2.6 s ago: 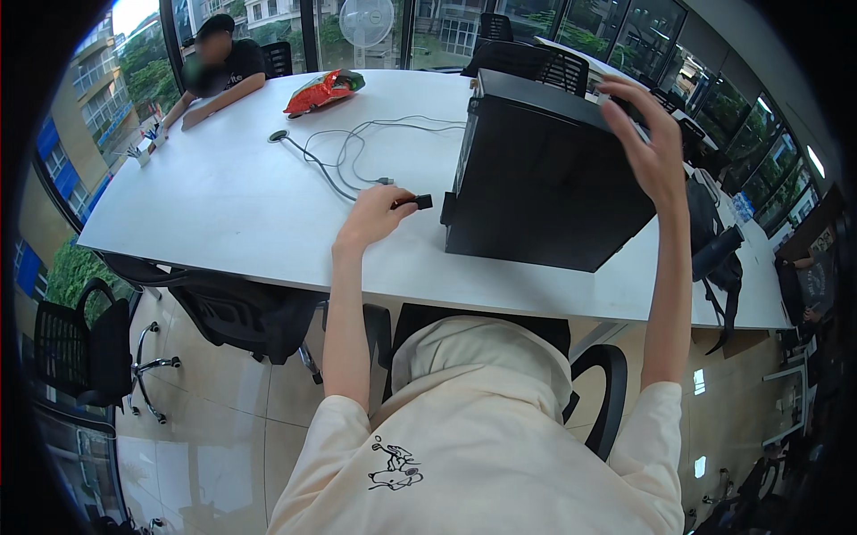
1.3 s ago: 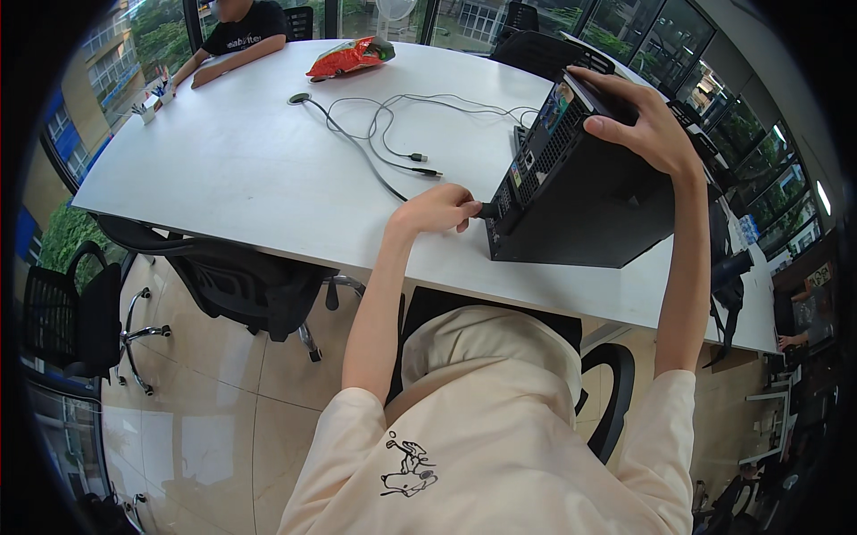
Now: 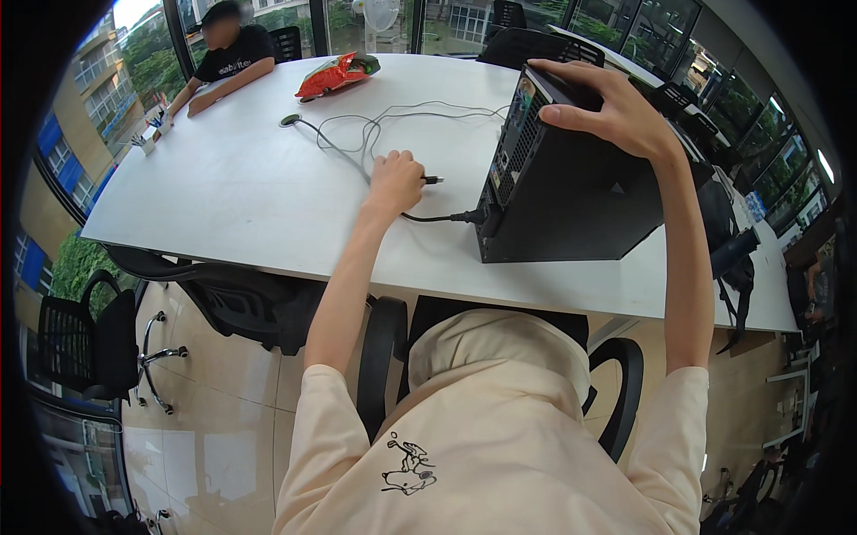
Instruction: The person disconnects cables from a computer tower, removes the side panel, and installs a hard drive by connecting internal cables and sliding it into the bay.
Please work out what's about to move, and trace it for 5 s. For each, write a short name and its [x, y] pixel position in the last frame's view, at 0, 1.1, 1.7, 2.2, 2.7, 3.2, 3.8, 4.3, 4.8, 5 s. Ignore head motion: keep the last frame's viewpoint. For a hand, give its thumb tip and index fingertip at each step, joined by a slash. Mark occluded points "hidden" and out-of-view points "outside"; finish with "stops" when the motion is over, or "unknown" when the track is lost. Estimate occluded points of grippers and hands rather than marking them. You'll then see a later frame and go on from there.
black keyboard USB cable: [370, 131] [398, 148] [402, 144] [417, 191] stops
thin black mouse USB cable: [335, 118] [335, 118] [335, 118] [355, 124] [379, 142] stops
left hand: [417, 181]/[417, 177] [474, 177]/[479, 178] [478, 149]/[469, 167] [438, 191]/[431, 181] [474, 158]/[468, 166] [483, 163]/[474, 169] stops

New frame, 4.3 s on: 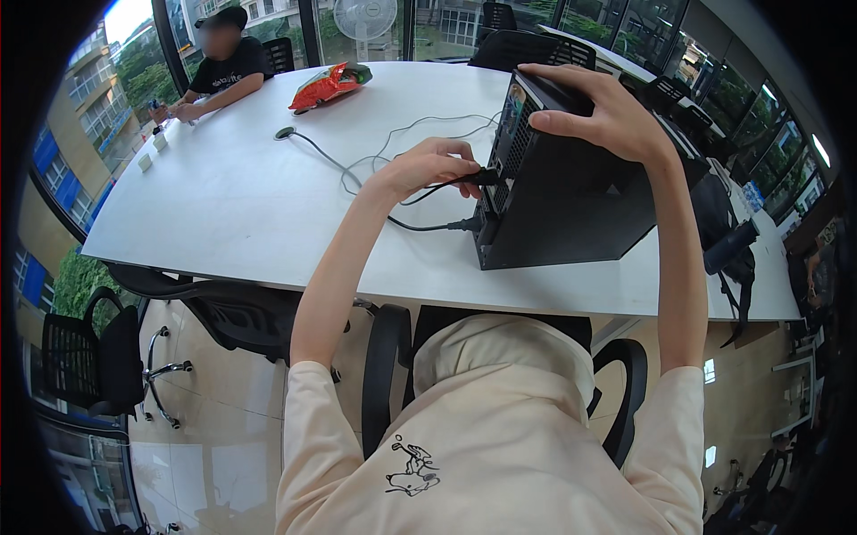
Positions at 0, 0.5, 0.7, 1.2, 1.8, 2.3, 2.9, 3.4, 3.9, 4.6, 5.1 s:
black computer tower: [569, 178] [568, 178] [569, 179] [569, 179] [575, 180] [580, 185] [594, 173] stops
thin black mouse USB cable: [372, 156] [371, 156] [371, 156] [373, 156] [381, 145] [385, 141] [371, 158] stops
left hand: [476, 167]/[471, 176] [479, 166]/[471, 174] [481, 168]/[472, 175] [485, 163]/[483, 164] [489, 165]/[481, 165] [480, 170]/[475, 160] [549, 401]/[547, 399] [437, 349]/[436, 341] [415, 379]/[413, 360] [396, 400]/[390, 393] [396, 402]/[398, 393]
right hand: [533, 127]/[528, 70] [534, 126]/[527, 71] [534, 125]/[528, 70] [535, 126]/[527, 70] [531, 129]/[531, 73] [531, 129]/[531, 72] [624, 381]/[599, 382] [610, 371]/[625, 341] [616, 392]/[632, 366] [615, 400]/[631, 373] [609, 403]/[624, 384]

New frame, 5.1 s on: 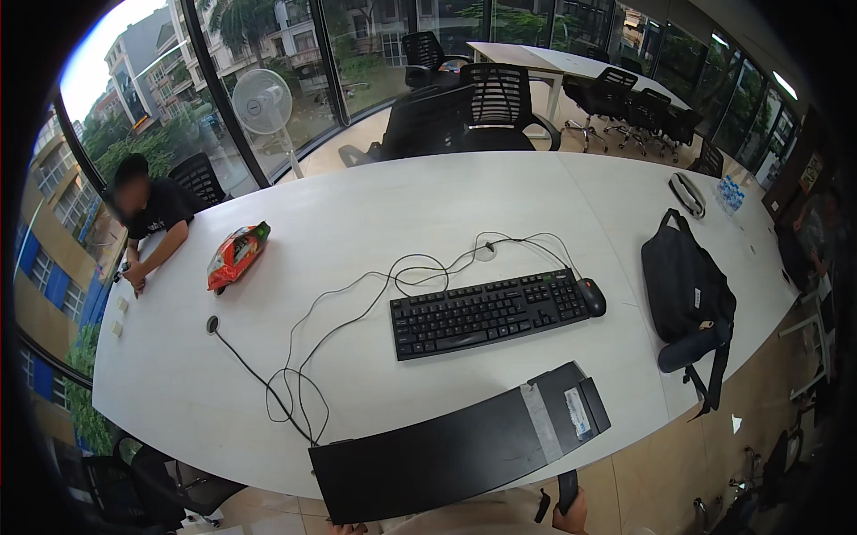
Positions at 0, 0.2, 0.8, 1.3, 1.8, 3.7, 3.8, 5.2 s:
thick black power cord: [260, 380] [260, 380] [260, 380] [260, 380] [260, 380] [260, 380] [260, 380] [276, 392]
left hand: [365, 532]/[366, 525] outside/[366, 529] [366, 526]/[368, 520] [452, 502]/[458, 509] [458, 471]/[465, 469] [373, 482]/[359, 467] [370, 474]/[365, 457] [371, 431]/[372, 434]
right hand: [556, 505]/[573, 486] [557, 508]/[576, 489] [558, 503]/[579, 479] [472, 512]/[465, 503] [456, 483]/[450, 476] [438, 478]/[435, 477] [436, 480]/[433, 477] [322, 495]/[328, 440]

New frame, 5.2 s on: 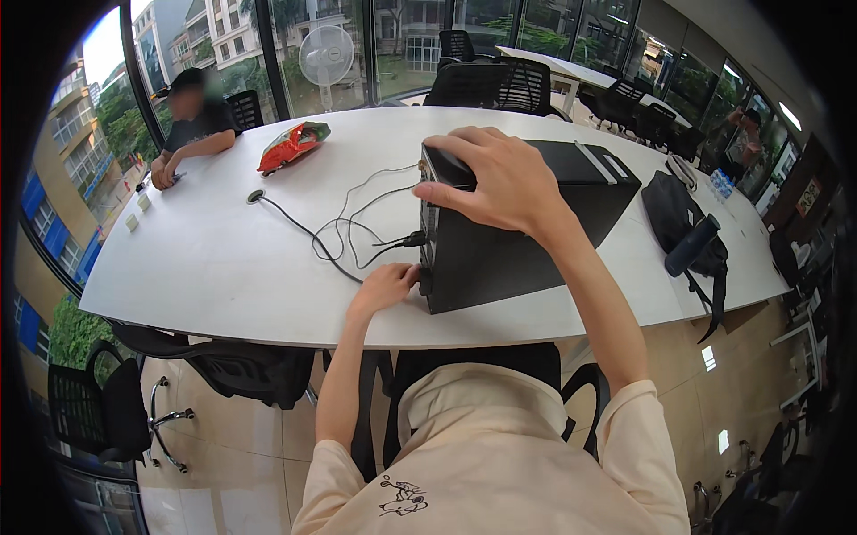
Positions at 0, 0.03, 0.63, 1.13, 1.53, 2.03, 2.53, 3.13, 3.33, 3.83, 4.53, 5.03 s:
thick black power cord: [317, 241] [318, 242] [318, 238] [315, 241] [318, 240] [307, 244] [295, 248] stops
black keyboard USB cable: [351, 218] [351, 218] [351, 218] [351, 218] [351, 218] [351, 218] [351, 218] [356, 220] [368, 216] [374, 216] [341, 219] [332, 213]
thin black mouse USB cable: [345, 198] [345, 198] [345, 198] [345, 198] [345, 198] [345, 198] [345, 198] [345, 198] [345, 198] [345, 198] [345, 198] [320, 225]
left hand: [418, 266]/[412, 283] [418, 265]/[412, 283] [417, 265]/[407, 283] [415, 266]/[403, 286] [415, 266]/[408, 284] [384, 278]/[375, 292] [399, 268]/[389, 267] [400, 249]/[394, 244] [397, 250]/[392, 246] [389, 253]/[386, 249] [329, 263]/[327, 256] [406, 246]/[408, 236]
right hand: [421, 187]/[438, 144] [420, 189]/[437, 144] [418, 196]/[441, 148] [418, 197]/[437, 148] [429, 221]/[436, 144] stops

